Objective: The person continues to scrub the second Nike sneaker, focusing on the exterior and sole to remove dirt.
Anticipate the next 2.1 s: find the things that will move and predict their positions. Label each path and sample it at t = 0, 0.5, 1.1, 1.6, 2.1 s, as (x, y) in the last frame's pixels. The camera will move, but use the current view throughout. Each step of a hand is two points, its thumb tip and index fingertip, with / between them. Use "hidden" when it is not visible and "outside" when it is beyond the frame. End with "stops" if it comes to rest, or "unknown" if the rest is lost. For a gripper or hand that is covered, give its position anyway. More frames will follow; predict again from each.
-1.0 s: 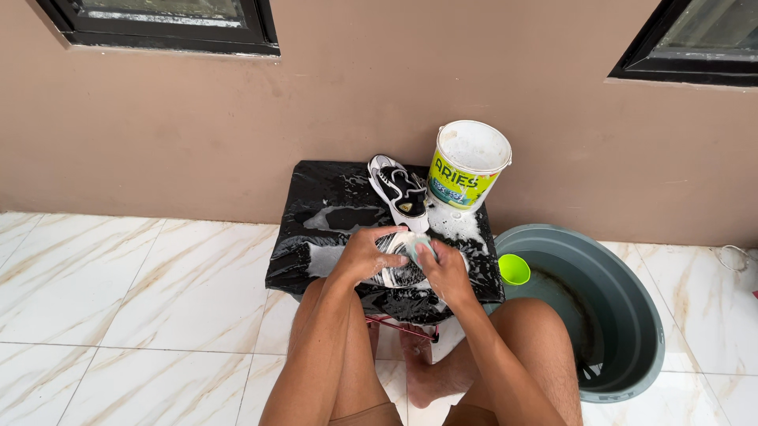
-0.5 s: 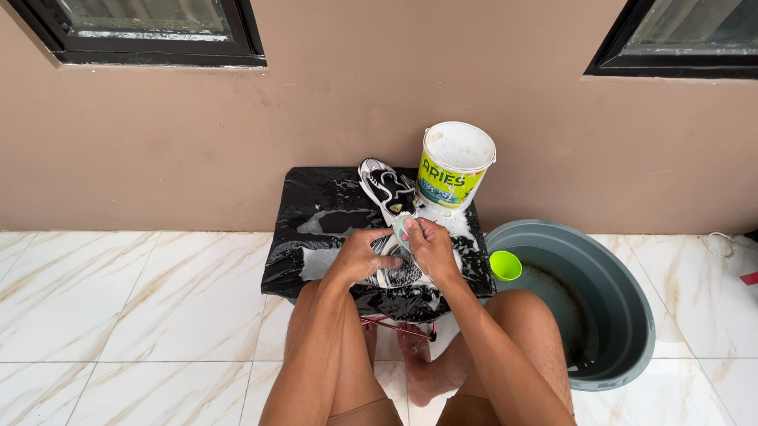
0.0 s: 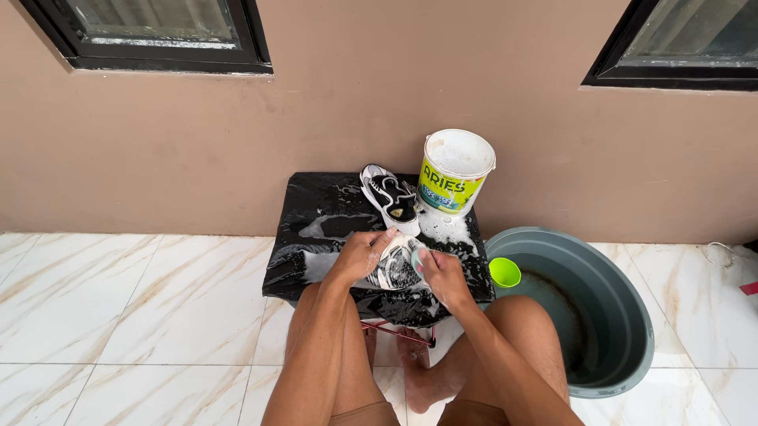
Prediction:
soapy black and white sneaker: (397, 264) (416, 260) (420, 257) (423, 256) (415, 262)
pale green scrubbing sponge: (418, 257) (401, 284) (401, 276) (404, 262) (423, 244)
left hand: (394, 227)/(396, 228) (391, 232)/(391, 231) (402, 234)/(404, 236) (403, 233)/(406, 235) (412, 234)/(416, 233)
right hand: (424, 254)/(421, 273) (411, 257)/(396, 264) (415, 260)/(397, 266) (419, 248)/(400, 258) (445, 232)/(425, 237)

